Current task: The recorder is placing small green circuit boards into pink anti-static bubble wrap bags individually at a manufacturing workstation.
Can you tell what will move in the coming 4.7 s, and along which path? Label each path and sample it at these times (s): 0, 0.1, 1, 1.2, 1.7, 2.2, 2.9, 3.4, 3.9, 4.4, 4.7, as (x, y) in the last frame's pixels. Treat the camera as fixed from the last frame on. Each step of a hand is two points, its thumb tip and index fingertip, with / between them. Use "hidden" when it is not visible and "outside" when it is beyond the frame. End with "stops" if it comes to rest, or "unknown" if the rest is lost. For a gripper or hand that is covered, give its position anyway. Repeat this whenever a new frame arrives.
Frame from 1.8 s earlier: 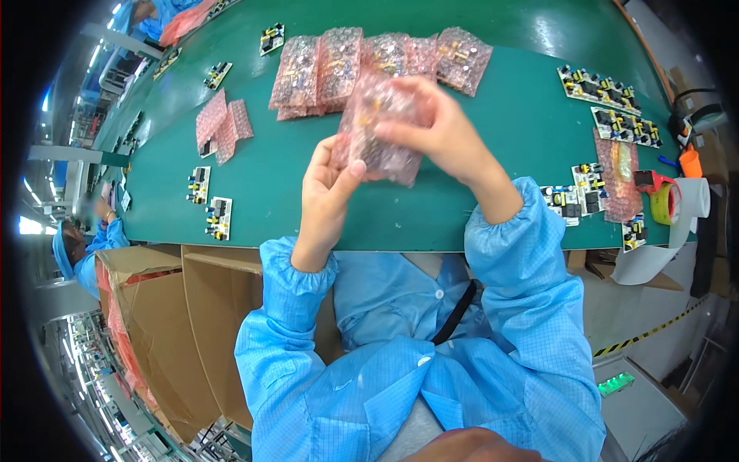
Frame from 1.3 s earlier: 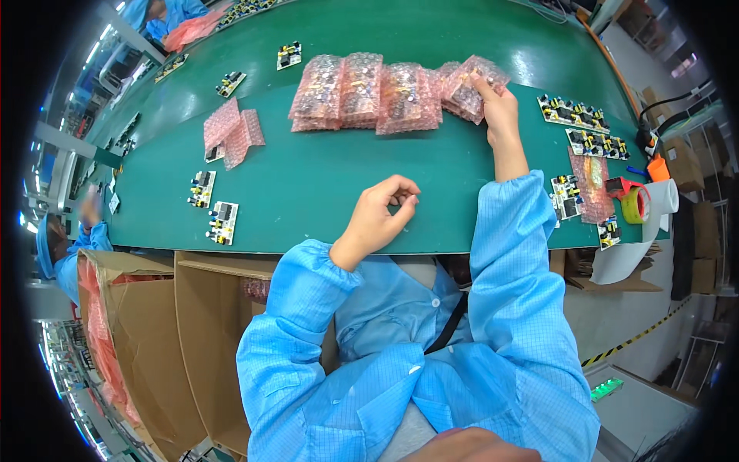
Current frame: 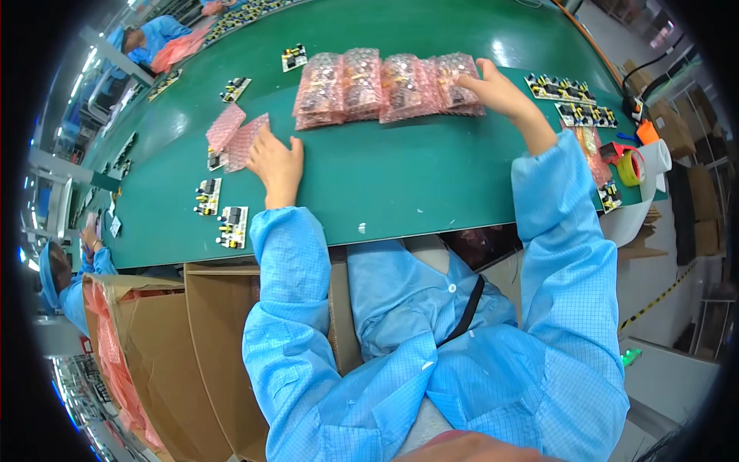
pink bubble bag: (244, 143) (247, 144) (417, 155) (408, 166) (412, 152) (399, 171) (426, 164) (411, 160) (419, 154) (422, 153) (423, 151)
small circuit board: (542, 178) (542, 178) (474, 163) (470, 153) (467, 151) (470, 153) (484, 141) (446, 144) (441, 150) (430, 146) (422, 149)
left hand: (290, 139)/(263, 125) (280, 140)/(255, 127) (437, 167)/(411, 143) (426, 163)/(409, 144) (409, 157)/(404, 147) (397, 157)/(395, 139) (437, 172)/(430, 164) (414, 161)/(411, 157) (415, 155)/(417, 147) (415, 154)/(417, 146) (423, 157)/(424, 149)
right hand: (462, 77)/(471, 72) (485, 93)/(496, 75) (461, 168)/(470, 138) (461, 149)/(471, 137) (486, 151)/(467, 137) (499, 159)/(473, 137) (507, 147)/(481, 121) (467, 146)/(451, 124) (460, 150)/(444, 131) (448, 153)/(434, 123) (438, 161)/(422, 129)

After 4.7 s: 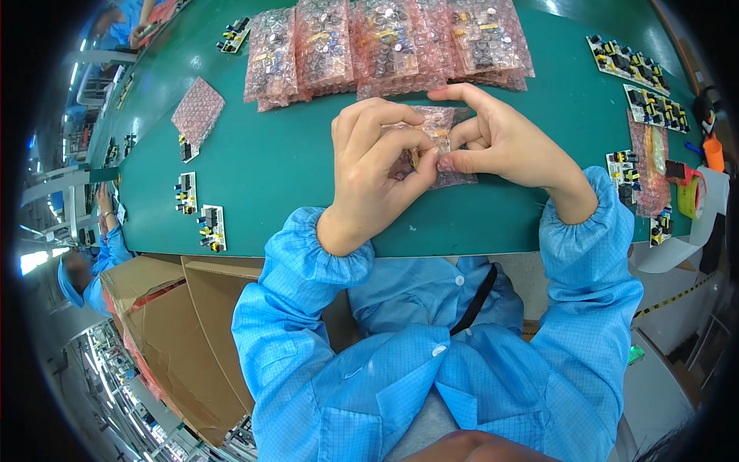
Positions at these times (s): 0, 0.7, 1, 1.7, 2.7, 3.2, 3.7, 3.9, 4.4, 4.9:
pink bubble bag: (425, 146) (418, 130) (437, 105) (519, 11) (490, 13) stops
small circuit board: (423, 143) (418, 130) (437, 105) (519, 11) (490, 13) stops
pink bubble bag: (197, 112) (197, 112) (197, 112) (197, 112) (182, 107) (458, 167) (433, 177) (425, 168) (426, 154) (420, 167)
small circuit board: (624, 176) (624, 176) (624, 176) (624, 176) (624, 176) (620, 176) (543, 162) (521, 146) (511, 147) (484, 141)
left hand: (426, 152)/(424, 147) (411, 127)/(400, 97) (426, 127)/(411, 85) (366, 79)/(352, 58) (200, 92)/(190, 93) (457, 186)/(464, 175) (439, 156)/(438, 147) (432, 154)/(429, 143) (420, 157)/(421, 144) (427, 159)/(422, 143)
right hand: (445, 163)/(429, 104) (488, 112)/(470, 56) (464, 111)/(451, 66) (501, 15)/outside (593, 177)/(616, 166) (601, 183)/(641, 176) (524, 170)/(572, 127) (508, 159)/(544, 113) (498, 149)/(515, 111) (518, 149)/(510, 127)

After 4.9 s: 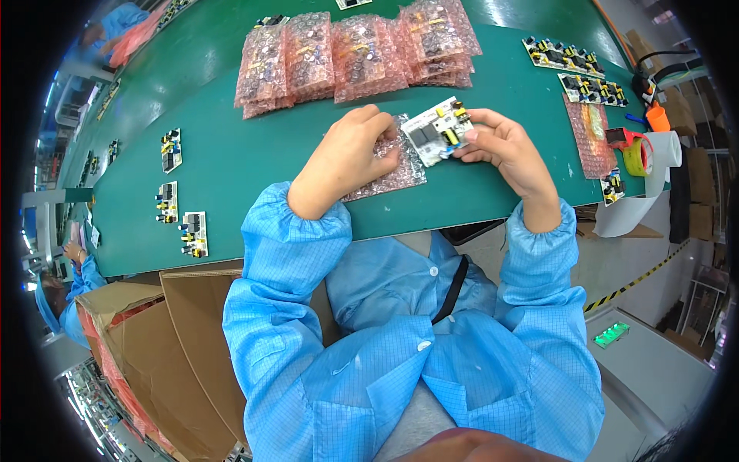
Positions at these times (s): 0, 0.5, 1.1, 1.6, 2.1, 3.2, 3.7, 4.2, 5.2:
pink bubble bag: (387, 159) (381, 146) (388, 142) (406, 148) (410, 142) (418, 144) (411, 134) (412, 81) (387, 15)
small circuit board: (439, 131) (441, 142) (441, 143) (447, 136) (437, 134) (418, 142) (412, 134) (413, 81) (387, 15)
small circuit board: (352, 2) (352, 2) (352, 2) (352, 2) (352, 2) (352, 2) (352, 2) (352, 2) outside
left hand: (393, 151)/(387, 138) (389, 147)/(388, 137) (395, 135)/(394, 128) (413, 136)/(409, 130) (419, 135)/(415, 129) (418, 133)/(418, 126) (417, 132)/(416, 124) (345, 105)/(324, 77) (304, 76)/(287, 51)
right hand: (468, 132)/(460, 119) (462, 146)/(458, 121) (464, 153)/(463, 133) (469, 146)/(468, 126) (457, 141)/(459, 119) (437, 141)/(432, 119) (414, 152)/(412, 118) (439, 59)/(412, 44) (426, 3)/outside

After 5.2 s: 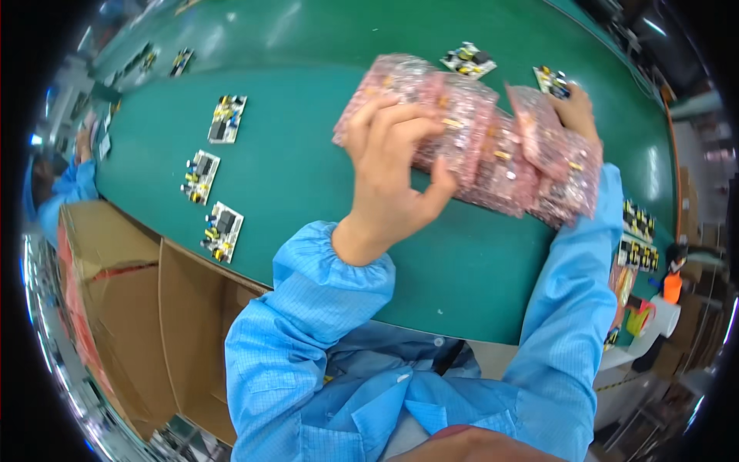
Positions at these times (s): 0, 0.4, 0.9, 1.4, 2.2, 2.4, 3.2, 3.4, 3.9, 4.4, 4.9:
pink bubble bag: (538, 129) (538, 129) (523, 130) (544, 164) (541, 184) stops
small circuit board: (538, 129) (538, 129) (523, 130) (544, 164) (541, 184) stops
small circuit board: (552, 81) (543, 94) (537, 89) (568, 88) (599, 180) (602, 194) (611, 203) (595, 192) (598, 197) (590, 185) (603, 193)
left hand: (436, 157)/(439, 125) (507, 179)/(530, 108) (516, 159)/(525, 92) (522, 190)/(566, 130) outside outside unknown
right hand: (545, 97)/(564, 84) (533, 107)/(554, 88) (531, 103)/(548, 87) (555, 99)/(582, 93) (582, 182)/(610, 174) (587, 196)/(615, 188) (589, 200)/(618, 192) (577, 195)/(607, 185) (579, 198)/(608, 188) (577, 190)/(604, 181) (590, 197)/(614, 187)

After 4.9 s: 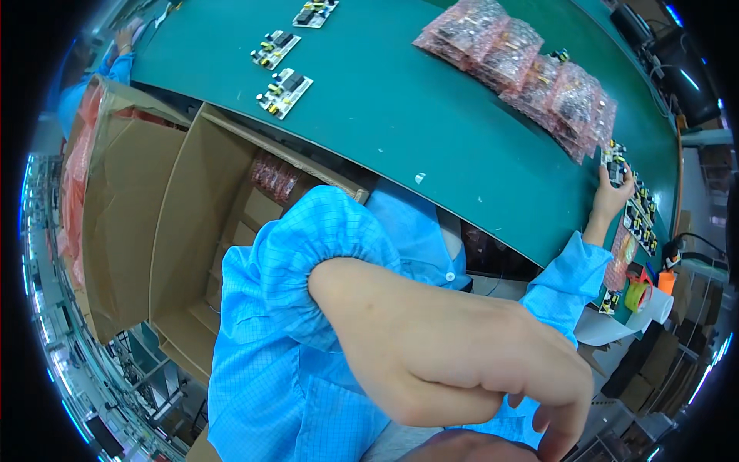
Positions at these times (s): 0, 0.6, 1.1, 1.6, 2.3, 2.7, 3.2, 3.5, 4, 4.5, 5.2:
small circuit board: (614, 162) (607, 185) (602, 185) (598, 179) (599, 186) (598, 187) (597, 184) (600, 187) (591, 184) (588, 181) (582, 177)
bunch of pink bubble bags: hidden hidden hidden hidden hidden hidden hidden hidden (74, 132) hidden (357, 20)
left hand: (482, 396)/(573, 442) (86, 135)/(84, 122) (97, 129)/(78, 115) (133, 114)/(116, 93) (107, 109)/(106, 99) (128, 120)/(131, 112) (132, 116)/(132, 111) (136, 106)/(134, 101) (65, 135)/(56, 136) unknown
right hand: (603, 165)/(624, 163) (597, 187)/(616, 182) (598, 188)/(616, 183) (587, 166)/(604, 172) (594, 191)/(612, 185) (594, 189)/(610, 183) (588, 173)/(600, 174) (596, 189)/(612, 182) (587, 189)/(605, 181) (582, 189)/(601, 179) (572, 189)/(598, 178)

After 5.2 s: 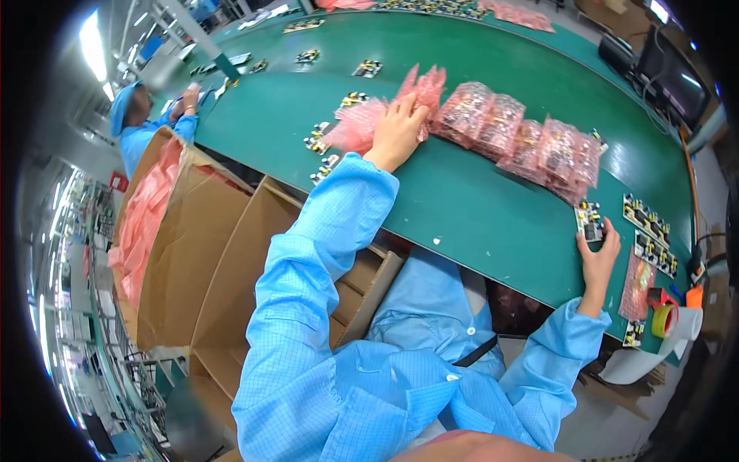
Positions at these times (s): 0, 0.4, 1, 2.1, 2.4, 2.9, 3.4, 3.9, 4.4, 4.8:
small circuit board: (599, 141) (599, 141) (599, 141) (615, 165) (630, 153) (515, 211) (532, 238) (540, 249) (535, 254) (531, 251)
bunch of pink bubble bags: (387, 113) (403, 112) (393, 126) stops
pink bubble bag: hidden hidden hidden hidden hidden (363, 122) (484, 203) (483, 198) (468, 270) (485, 239)
left hand: (419, 128)/(423, 108) (442, 141)/(440, 94) (580, 256)/(597, 224) (592, 259)/(604, 231) (542, 179)/(540, 165) (359, 127)/(351, 124) (480, 233)/(481, 227) (482, 178)/(476, 177) (495, 241)/(501, 239) (492, 232)/(495, 221)
right hand: (582, 235)/(604, 218) (641, 339)/(667, 317) unknown

